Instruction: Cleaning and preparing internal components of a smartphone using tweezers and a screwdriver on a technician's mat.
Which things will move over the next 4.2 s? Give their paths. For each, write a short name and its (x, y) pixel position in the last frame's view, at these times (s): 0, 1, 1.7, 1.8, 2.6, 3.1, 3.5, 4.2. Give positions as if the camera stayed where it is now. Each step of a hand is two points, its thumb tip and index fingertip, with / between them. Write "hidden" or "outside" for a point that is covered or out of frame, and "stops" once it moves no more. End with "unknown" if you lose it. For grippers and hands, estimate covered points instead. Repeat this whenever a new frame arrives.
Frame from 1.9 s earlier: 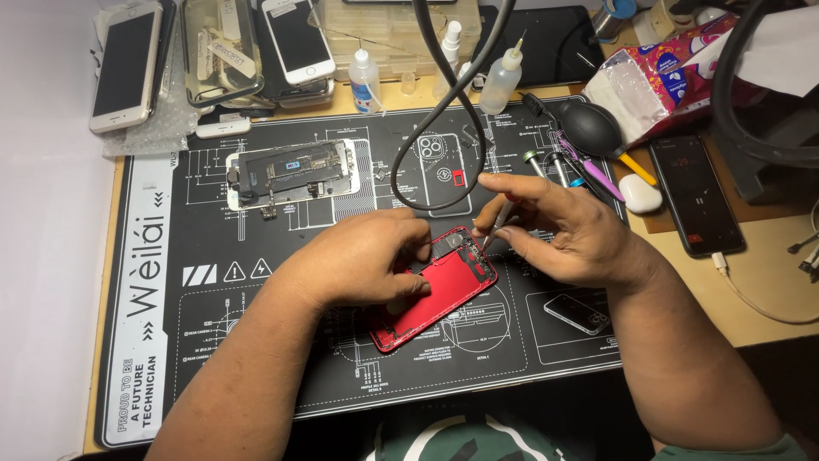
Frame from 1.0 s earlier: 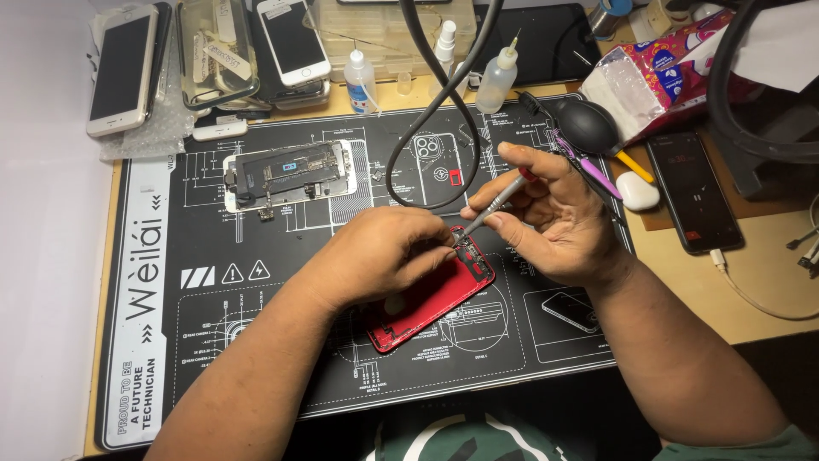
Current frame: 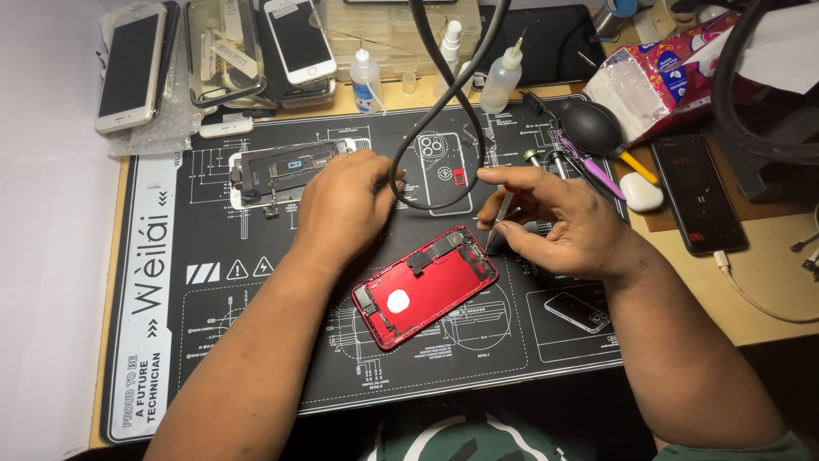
red-capped silver screwdriver: (499, 219) (498, 220) (493, 236) (493, 237) (499, 233) stops
small metal phone component: (443, 246) (443, 246) (443, 246) (443, 246) (456, 237) (418, 226) (385, 217) (378, 223)
left hand: (394, 183)/(394, 180) (413, 258)/(409, 245) (431, 258)/(431, 238) (432, 257)/(433, 236) (436, 255)/(434, 240) (425, 244)/(423, 233) (362, 215)/(368, 224) (355, 209)/(368, 217)
right hand: (501, 228)/(481, 174) (500, 231)/(479, 181) (495, 240)/(471, 219) (492, 242)/(468, 222) (501, 236)/(477, 210) (505, 230)/(483, 205) (507, 231)/(484, 207) (503, 241)/(484, 210)

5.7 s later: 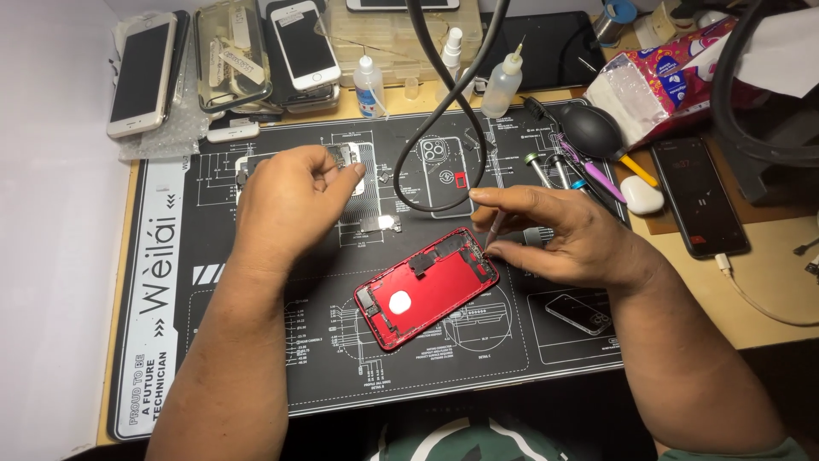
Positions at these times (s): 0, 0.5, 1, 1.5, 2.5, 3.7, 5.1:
red phone housing: (426, 289) (426, 289) (426, 289) (426, 289) (426, 289) (446, 311) (486, 334)
red-capped silver screwdriver: (496, 224) (510, 202) (499, 200) (518, 190) (525, 183) (516, 252) (519, 248)
left hand: (350, 170)/(332, 195) (400, 231)/(390, 225) (446, 251)/(445, 247) (364, 190)/(366, 185) (365, 187)/(372, 178) (400, 298)/(391, 292) (443, 300)/(457, 279)
right hand: (495, 248)/(472, 191) (508, 223)/(508, 149) (490, 220)/(507, 142) (512, 208)/(538, 128) (515, 204)/(538, 124) (504, 260)/(507, 259) (501, 260)/(507, 261)

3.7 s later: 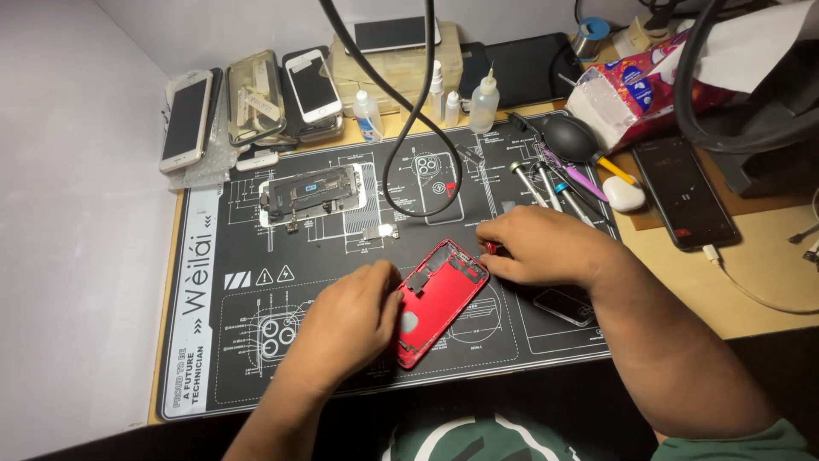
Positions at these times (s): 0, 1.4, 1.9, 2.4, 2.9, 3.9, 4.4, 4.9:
red phone housing: (435, 303) (472, 323) (473, 324) (473, 322) (472, 323) (479, 323) stops
red-capped silver screwdriver: (502, 251) (502, 246) (502, 245) (512, 213) (500, 246) stops
left hand: (396, 294)/(390, 290) (436, 296)/(448, 277) (435, 295)/(451, 276) (435, 292)/(448, 276) (432, 287)/(447, 275) (434, 292)/(449, 274) stops
right hand: (490, 258)/(495, 258) (487, 258)/(493, 259) (487, 254)/(489, 258) (487, 218)/(496, 229) (495, 254)/(484, 257) (493, 251)/(490, 252) stops

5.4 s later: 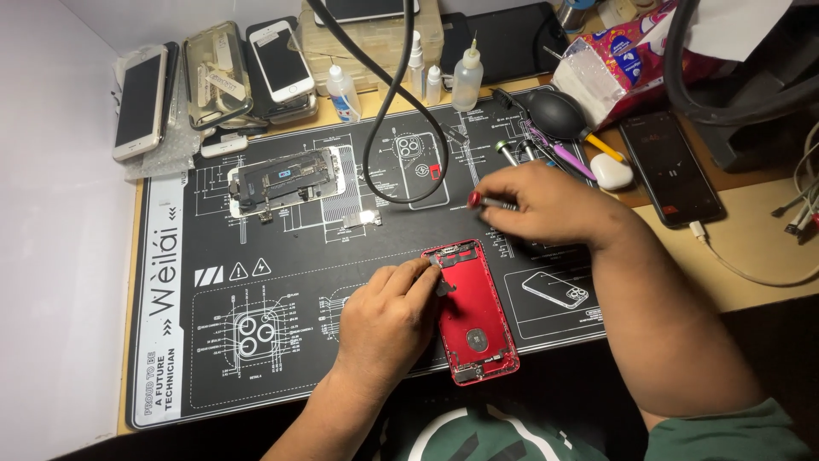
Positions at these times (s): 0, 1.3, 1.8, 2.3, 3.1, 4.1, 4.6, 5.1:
red phone housing: (470, 311) (455, 312) (447, 311) stops
black tweezers: hidden hidden (628, 197) (554, 224) (504, 244) (506, 240) stops
left hand: (428, 289)/(434, 271) (412, 293)/(419, 262) (402, 279)/(405, 257) (404, 287)/(408, 266) (405, 289)/(410, 272) (401, 287)/(407, 275) stops
right hand: (491, 218)/(477, 216) (594, 184)/(599, 191) (615, 196)/(619, 204) (522, 238)/(516, 234) (481, 249)/(472, 239) (481, 246)/(471, 238) stops

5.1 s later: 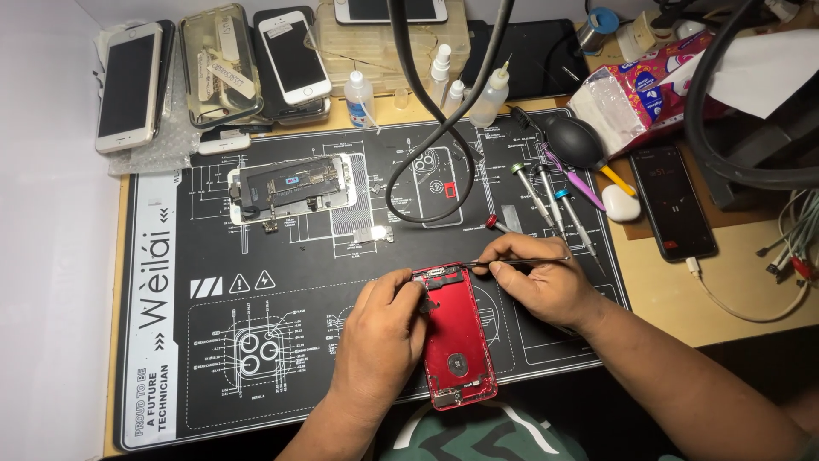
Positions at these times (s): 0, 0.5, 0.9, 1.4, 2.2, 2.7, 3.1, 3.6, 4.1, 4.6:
black tweezers: (517, 262) (517, 261) (516, 272) (519, 275) (518, 253) (517, 258) (514, 265) (519, 255) (517, 248) (517, 246)

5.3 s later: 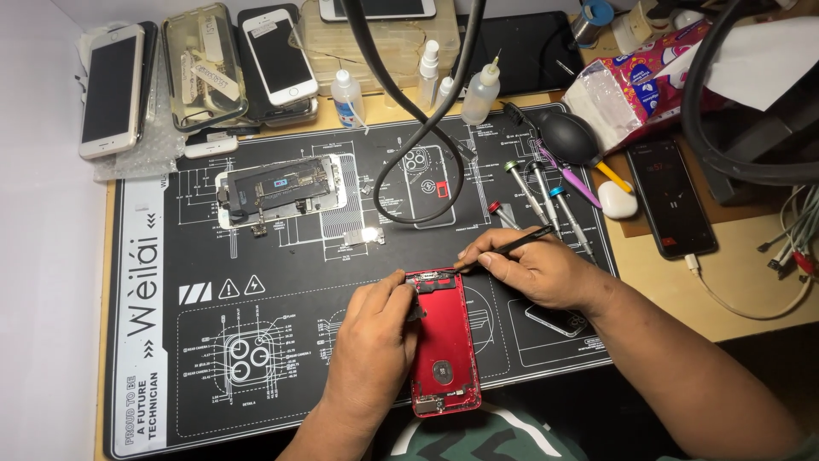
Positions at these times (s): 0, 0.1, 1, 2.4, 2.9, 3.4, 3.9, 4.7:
black tweezers: (508, 247) (507, 248) (509, 260) (507, 279) (503, 269) (505, 264) (506, 270) (525, 246)
left hand: (401, 317)/(411, 295) (400, 318)/(410, 295) (399, 316)/(405, 306) stops
right hand: (482, 256)/(462, 264) (482, 257)/(462, 263) (483, 267)/(463, 267) (479, 284)/(459, 278) (475, 277)/(453, 275) (477, 271)/(455, 273) (482, 285)/(463, 279) (494, 247)/(478, 242)

